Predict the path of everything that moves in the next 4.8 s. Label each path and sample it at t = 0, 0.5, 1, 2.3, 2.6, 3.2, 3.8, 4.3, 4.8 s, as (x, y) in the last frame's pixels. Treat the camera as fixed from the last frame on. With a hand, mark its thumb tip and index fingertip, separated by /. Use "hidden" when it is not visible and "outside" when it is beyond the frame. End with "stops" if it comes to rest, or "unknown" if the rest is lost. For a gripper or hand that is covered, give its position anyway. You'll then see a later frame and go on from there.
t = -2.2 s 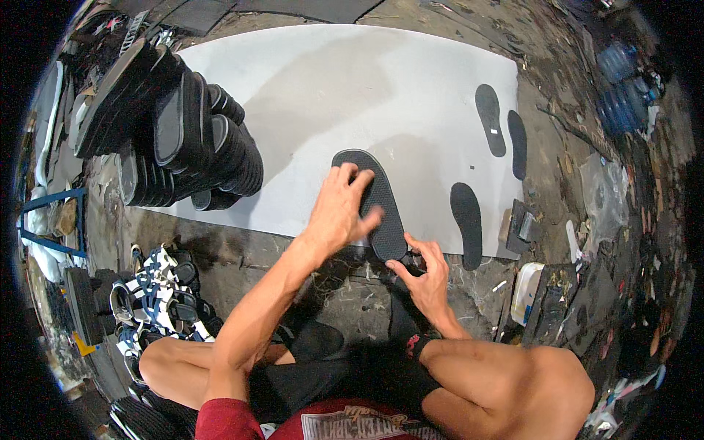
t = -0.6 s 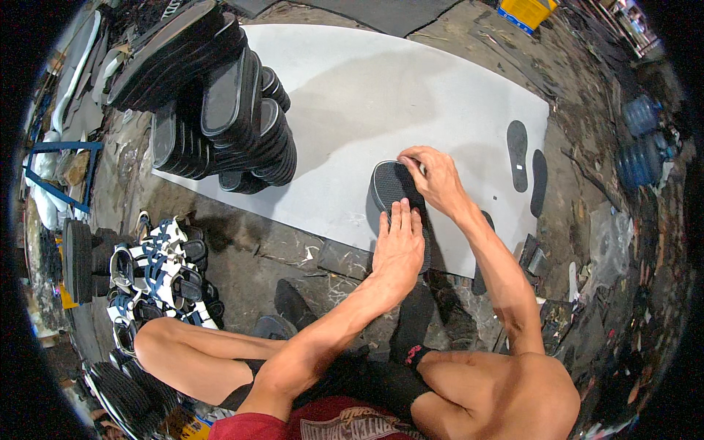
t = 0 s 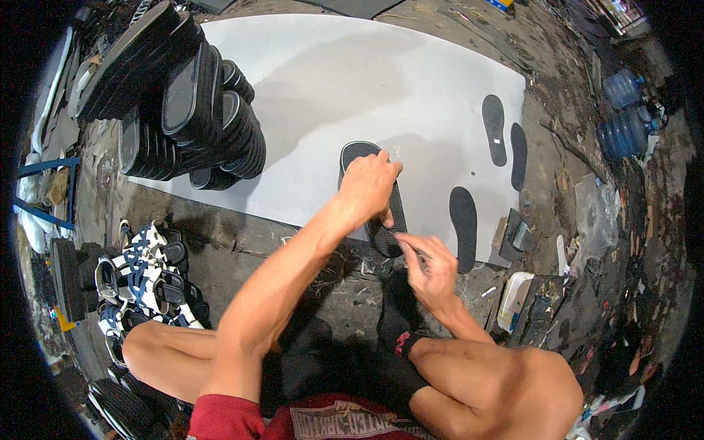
thin black textured sole template: (380, 203) (383, 205) (380, 203) (430, 165) (417, 168) (374, 190) (374, 192) (375, 198) (378, 198)
thin silver marking pen: (405, 244) (388, 228) (430, 216) (446, 190) hidden hidden hidden hidden (450, 200)
thick black foam sole: hidden hidden hidden (150, 95) (152, 109) stops
left hand: (385, 221)/(389, 176) (379, 210)/(388, 180) (378, 213)/(390, 177) (123, 165)/(132, 107) (179, 157)/(182, 125) (363, 177)/(348, 149) (364, 170)/(349, 143) (364, 173)/(348, 145) (380, 215)/(378, 177)
right hand: (403, 247)/(400, 237) (385, 244)/(382, 233) (421, 219)/(418, 219) (436, 201)/(427, 184) (418, 213)/(419, 195) (373, 224)/(399, 195) (379, 227)/(403, 197) (385, 258)/(404, 228) (454, 192)/(437, 196)

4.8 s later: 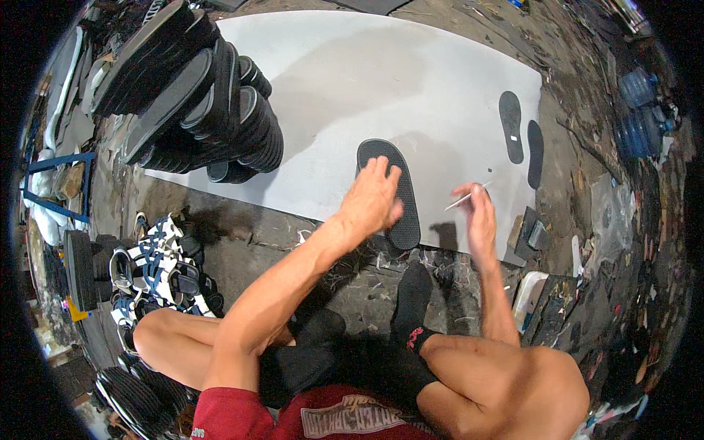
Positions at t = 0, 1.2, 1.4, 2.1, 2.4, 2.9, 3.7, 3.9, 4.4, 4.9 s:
thin black textured sole template: (396, 192) (389, 177) (392, 182) (398, 195) (399, 201) (395, 193) (461, 152) (437, 164) (397, 183) (392, 184)
thin silver marking pen: (468, 196) (409, 146) (406, 160) (397, 213) (416, 253) (456, 198) (459, 189) (461, 194) hidden hidden
thick black foam sole: hidden hidden hidden hidden hidden hidden (327, 151) (183, 79) (166, 101) (166, 101)
left hand: (397, 209)/(396, 172) (403, 223)/(406, 189) (405, 228)/(405, 184) (396, 205)/(401, 181) (397, 208)/(406, 182) (393, 209)/(390, 177) (297, 214)/(280, 159) (145, 158)/(151, 100) (343, 163)/(338, 139) (380, 170)/(367, 144)
right hand: (471, 188)/(455, 192) (408, 148)/(405, 143) (430, 217)/(426, 206) (393, 225)/(392, 213) (418, 254)/(417, 248) (451, 201)/(443, 199) (447, 198)/(451, 183) (436, 205)/(441, 187) (394, 215)/(420, 191) (387, 218)/(414, 193)

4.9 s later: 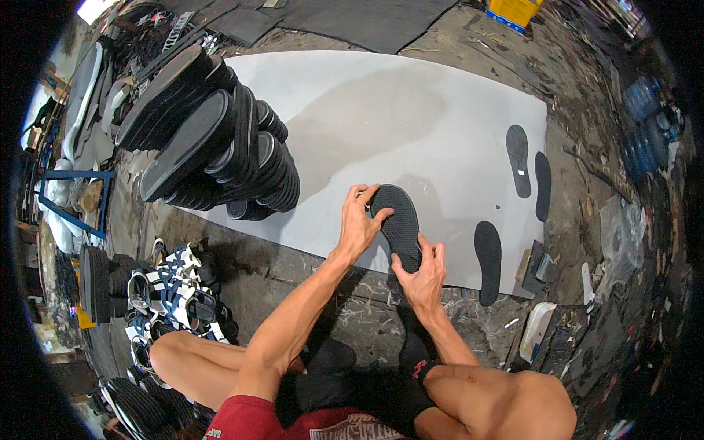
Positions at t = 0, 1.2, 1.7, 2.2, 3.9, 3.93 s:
thin silver marking pen: hidden hidden (434, 275) hidden (399, 246) (398, 246)
left hand: (389, 212)/(376, 187) (388, 211)/(378, 184) (411, 265)/(406, 218) (426, 265)/(419, 249) (402, 244)/(411, 218) (403, 243)/(411, 218)
right hand: (396, 258)/(421, 234) (406, 285)/(426, 264) (434, 268)/(440, 259) (389, 217)/(389, 217) (403, 261)/(403, 251) (402, 258)/(402, 248)

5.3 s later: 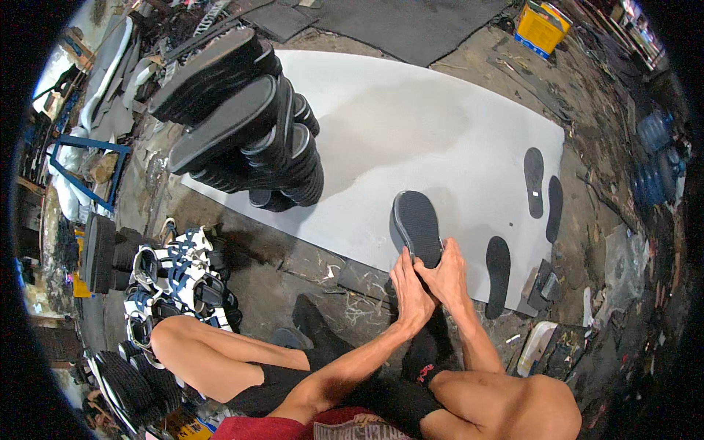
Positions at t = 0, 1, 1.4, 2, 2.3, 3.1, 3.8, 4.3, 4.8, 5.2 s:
thin black textured sole template: (419, 227) (428, 228) (416, 236) (417, 232) (417, 239) (422, 240) (411, 230) (411, 229) (416, 227) (422, 243)
thick black foam sole: (409, 233) (212, 114) stops
left hand: (433, 280)/(402, 248) (338, 211)/(348, 188) (406, 220)/(400, 196) (404, 211)/(400, 193) (404, 211)/(399, 193) (421, 254)/(429, 222) (428, 281)/(424, 260) (425, 275)/(425, 247) (424, 278)/(428, 239) (417, 252)/(426, 228)
right hand: (417, 260)/(440, 243) (424, 260)/(449, 241) (410, 265)/(437, 243) (411, 261)/(436, 240) (423, 281)/(442, 261) (418, 290)/(437, 271) (406, 228)/(409, 230) (397, 213)/(402, 211) (445, 259)/(442, 251) (416, 273)/(415, 262)

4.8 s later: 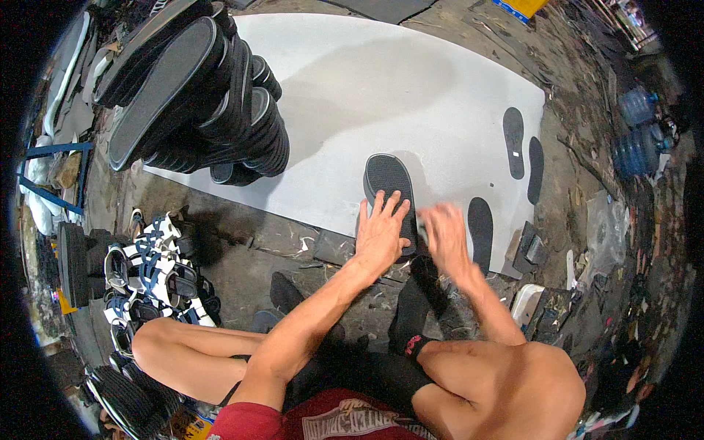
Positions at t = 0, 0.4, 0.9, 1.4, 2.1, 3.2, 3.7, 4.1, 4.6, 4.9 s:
thin black textured sole template: (392, 189) (399, 206) (397, 210) (397, 195) (452, 176) (393, 198) (389, 198) (391, 199) (394, 205) (393, 206)
thin silver marking pen: hidden (395, 227) (416, 256) (433, 237) (455, 212) hidden hidden hidden hidden hidden
thick black foam sole: hidden hidden hidden (386, 201) (207, 78) (157, 84) stops
left hand: (404, 244)/(406, 202) (394, 216)/(402, 190) (394, 215)/(404, 193) (411, 244)/(376, 207) (161, 178)/(170, 104) (378, 181)/(365, 154) (381, 182)/(369, 158) stops
right hand: (425, 223)/(422, 214) (396, 240)/(393, 228) (424, 254)/(421, 248) (393, 229)/(418, 206) (443, 217)/(444, 206) (390, 229)/(415, 207) (384, 230)/(410, 207) (386, 228)/(411, 206) (396, 259)/(417, 235) (395, 257)/(413, 235)

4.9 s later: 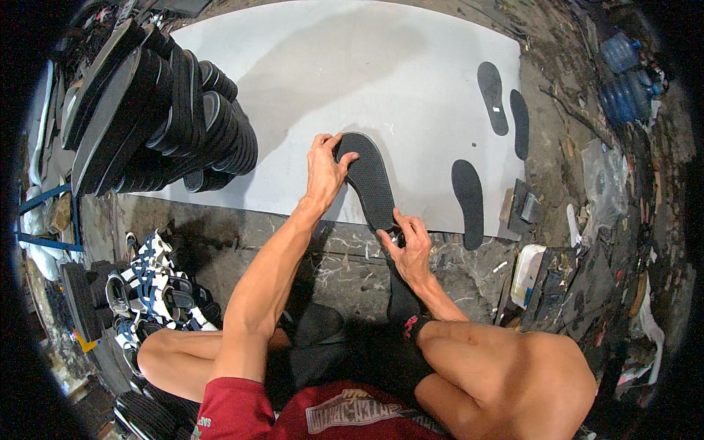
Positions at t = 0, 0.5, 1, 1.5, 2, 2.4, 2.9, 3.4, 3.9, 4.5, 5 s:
thin black textured sole template: (370, 183) (374, 181) (365, 176) (363, 176) (364, 166) (360, 165) (373, 178) (374, 181) (375, 187) (374, 186) (373, 180)
thin silver marking pen: hidden hidden hidden hidden hidden hidden (408, 237) (375, 195) (388, 223) (409, 201) (425, 190)
left hand: (356, 157)/(339, 134) (379, 201)/(372, 162) (398, 207)/(388, 192) (391, 206)/(389, 202) (385, 201)/(379, 183) (380, 204)/(376, 185) (383, 214)/(378, 170) (371, 190)/(374, 162) (372, 192)/(382, 154) (371, 193)/(380, 152) (379, 199)/(363, 159)
right hand: (381, 235)/(396, 209) (390, 231)/(400, 209) (356, 156)/(358, 164) (348, 164)/(355, 163) (347, 133)/(348, 135) (350, 129)/(351, 132) (412, 239)/(407, 232) (373, 209)/(367, 194) (385, 235)/(380, 224) (400, 207)/(400, 209) (426, 185)/(418, 185)

